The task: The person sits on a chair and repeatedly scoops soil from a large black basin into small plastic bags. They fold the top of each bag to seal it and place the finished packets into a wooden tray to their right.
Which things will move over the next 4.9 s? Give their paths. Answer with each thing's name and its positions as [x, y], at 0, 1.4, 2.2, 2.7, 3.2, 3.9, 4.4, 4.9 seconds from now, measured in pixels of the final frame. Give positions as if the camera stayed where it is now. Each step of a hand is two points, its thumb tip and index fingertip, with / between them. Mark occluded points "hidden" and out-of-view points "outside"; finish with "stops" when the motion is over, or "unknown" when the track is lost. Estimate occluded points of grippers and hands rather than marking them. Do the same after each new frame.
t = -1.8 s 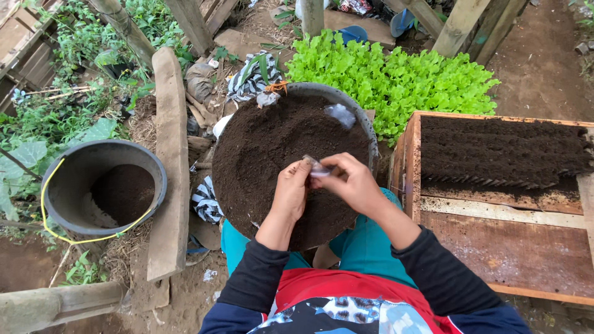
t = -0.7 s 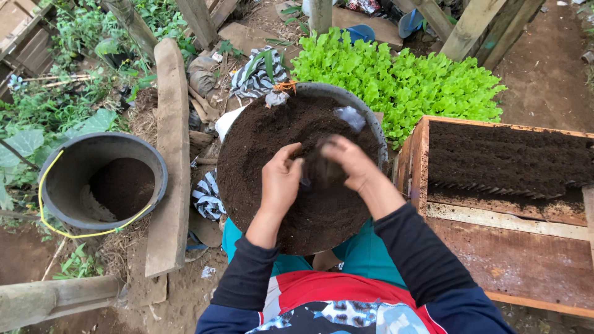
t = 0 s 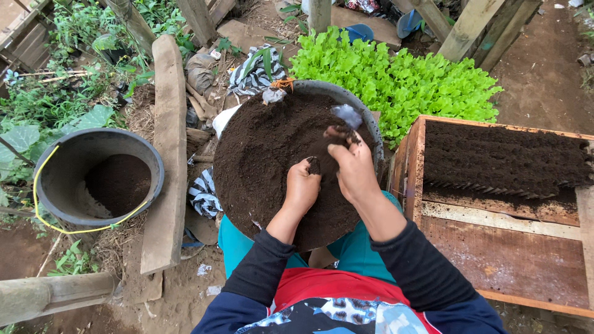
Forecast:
small clear plastic bag: [314, 167] [312, 171] [420, 143] [571, 199] hidden hidden hidden hidden
small clear plastic bag: hidden hidden hidden hidden hidden [339, 113] [344, 138] [329, 162]
left hand: [317, 163]/[327, 169] [284, 156]/[309, 159] [302, 142]/[319, 151] [324, 157]/[327, 165] [327, 158]/[329, 167] [314, 171]/[320, 177] [328, 162]/[324, 153] [334, 164]/[332, 174]
right hand: [330, 146]/[330, 130] [313, 127]/[324, 116] [423, 149]/[432, 137] [574, 200]/[587, 198] [557, 194]/[561, 187] [343, 114]/[349, 113] [356, 131]/[351, 136] [336, 175]/[333, 169]

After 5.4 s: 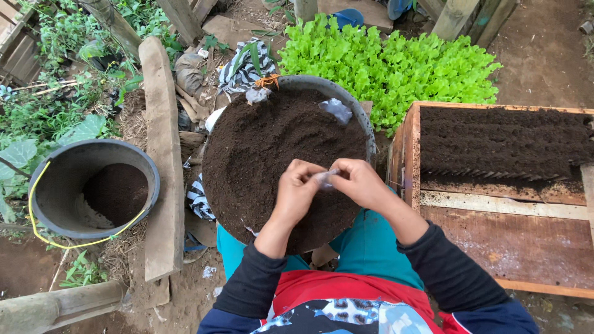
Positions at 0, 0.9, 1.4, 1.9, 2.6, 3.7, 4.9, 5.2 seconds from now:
small clear plastic bag: [324, 178] [307, 161] [313, 164] [317, 168] [307, 173] [302, 168] [299, 169] [302, 164]
left hand: [323, 178]/[325, 170] [303, 165]/[306, 161] [312, 172]/[322, 166] [308, 170]/[320, 157] [302, 148]/[309, 165] [279, 153]/[299, 155] [273, 141]/[294, 156] [272, 141]/[295, 141]
right hand: [331, 176]/[327, 176] [315, 124]/[315, 111] [324, 136]/[326, 120] [333, 181]/[330, 181] [308, 191]/[309, 178] [308, 127]/[317, 113] [307, 138]/[311, 123] [298, 140]/[307, 124]

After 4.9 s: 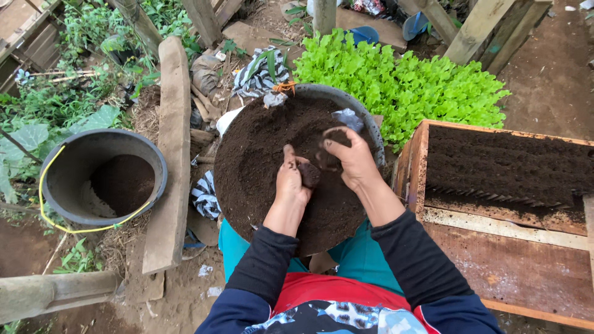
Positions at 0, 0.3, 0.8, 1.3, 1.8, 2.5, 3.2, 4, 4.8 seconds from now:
small clear plastic bag: [309, 174] [313, 170] [436, 155] [589, 209] [585, 203] hidden hidden hidden hidden
small clear plastic bag: hidden hidden hidden hidden hidden [349, 120] [350, 162] [320, 178] [328, 180]
left hand: [286, 144]/[306, 162] [285, 145]/[307, 148] [322, 151]/[323, 154] [308, 166]/[310, 170] [315, 165]/[317, 169] [317, 178]/[319, 182] [338, 168]/[344, 173] [322, 175]/[325, 186] [317, 181]/[321, 184]
right hand: [321, 145]/[326, 131] [313, 145]/[323, 131] [442, 160]/[450, 148] outside [580, 197]/[591, 197] [353, 128]/[365, 117] [365, 155]/[364, 157] [330, 181]/[331, 171] [347, 167]/[348, 162]

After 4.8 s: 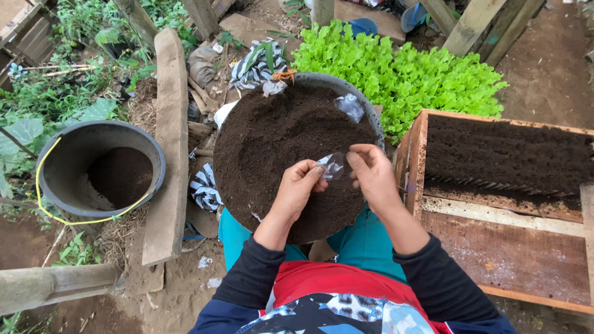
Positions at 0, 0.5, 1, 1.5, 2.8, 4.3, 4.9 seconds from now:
small clear plastic bag: [331, 167] [317, 170] [317, 170] [311, 182] [319, 164] [299, 163] [312, 163]
left hand: [321, 169]/[324, 171] [320, 173]/[321, 177] [318, 172]/[316, 172] [313, 174]/[315, 169] [316, 167]/[327, 161] [294, 136]/[297, 144] [288, 150]/[310, 151]
right hand: [351, 153]/[352, 149] [343, 165]/[344, 159] [330, 175]/[326, 171] [320, 171]/[318, 172] [336, 128]/[345, 118] [306, 162]/[300, 150] [313, 124]/[323, 113]

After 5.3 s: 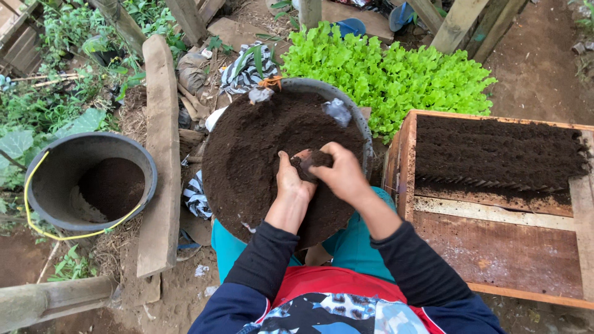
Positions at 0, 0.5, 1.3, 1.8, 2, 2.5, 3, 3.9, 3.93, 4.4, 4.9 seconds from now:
small clear plastic bag: [309, 164] [531, 182] [572, 183] hidden hidden hidden hidden hidden hidden hidden hidden
small clear plastic bag: hidden hidden hidden hidden [341, 111] [337, 113] [327, 166] [307, 164] [304, 159] [293, 166] [313, 169]
left hand: [280, 152]/[307, 151] [304, 155]/[310, 157] [309, 155]/[314, 161] [304, 176]/[296, 180] [313, 171]/[304, 181] [309, 157]/[314, 155] [325, 162]/[323, 169] [297, 153]/[300, 151] [293, 153]/[296, 147] [288, 156]/[294, 151] [316, 171]/[325, 167]
right hand: [313, 170]/[317, 155] [527, 172]/[541, 169] [566, 178]/[573, 180] [423, 116]/[421, 115] [350, 109]/[355, 105] [351, 108]/[346, 109] [333, 163]/[332, 154] [322, 201]/[309, 187] [322, 195]/[310, 182] [313, 154]/[315, 140] [329, 139]/[333, 124]

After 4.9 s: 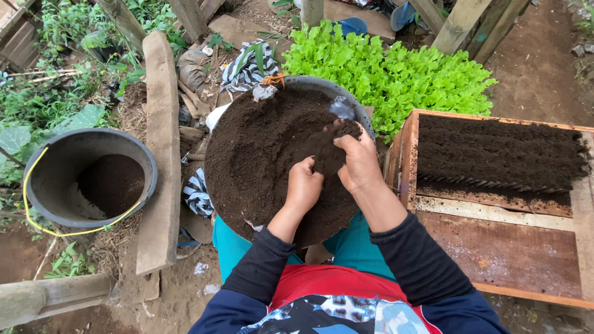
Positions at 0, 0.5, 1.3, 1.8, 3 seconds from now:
small clear plastic bag: [316, 167] [322, 166] [300, 166] [310, 168] outside
left hand: [319, 169]/[327, 165] [314, 168]/[332, 162] [288, 139]/[296, 155] [283, 154]/[307, 157] [314, 150]/[319, 159]
right hand: [332, 138]/[336, 122] [333, 182]/[329, 172] [305, 174]/[300, 163] [312, 126]/[323, 113] outside

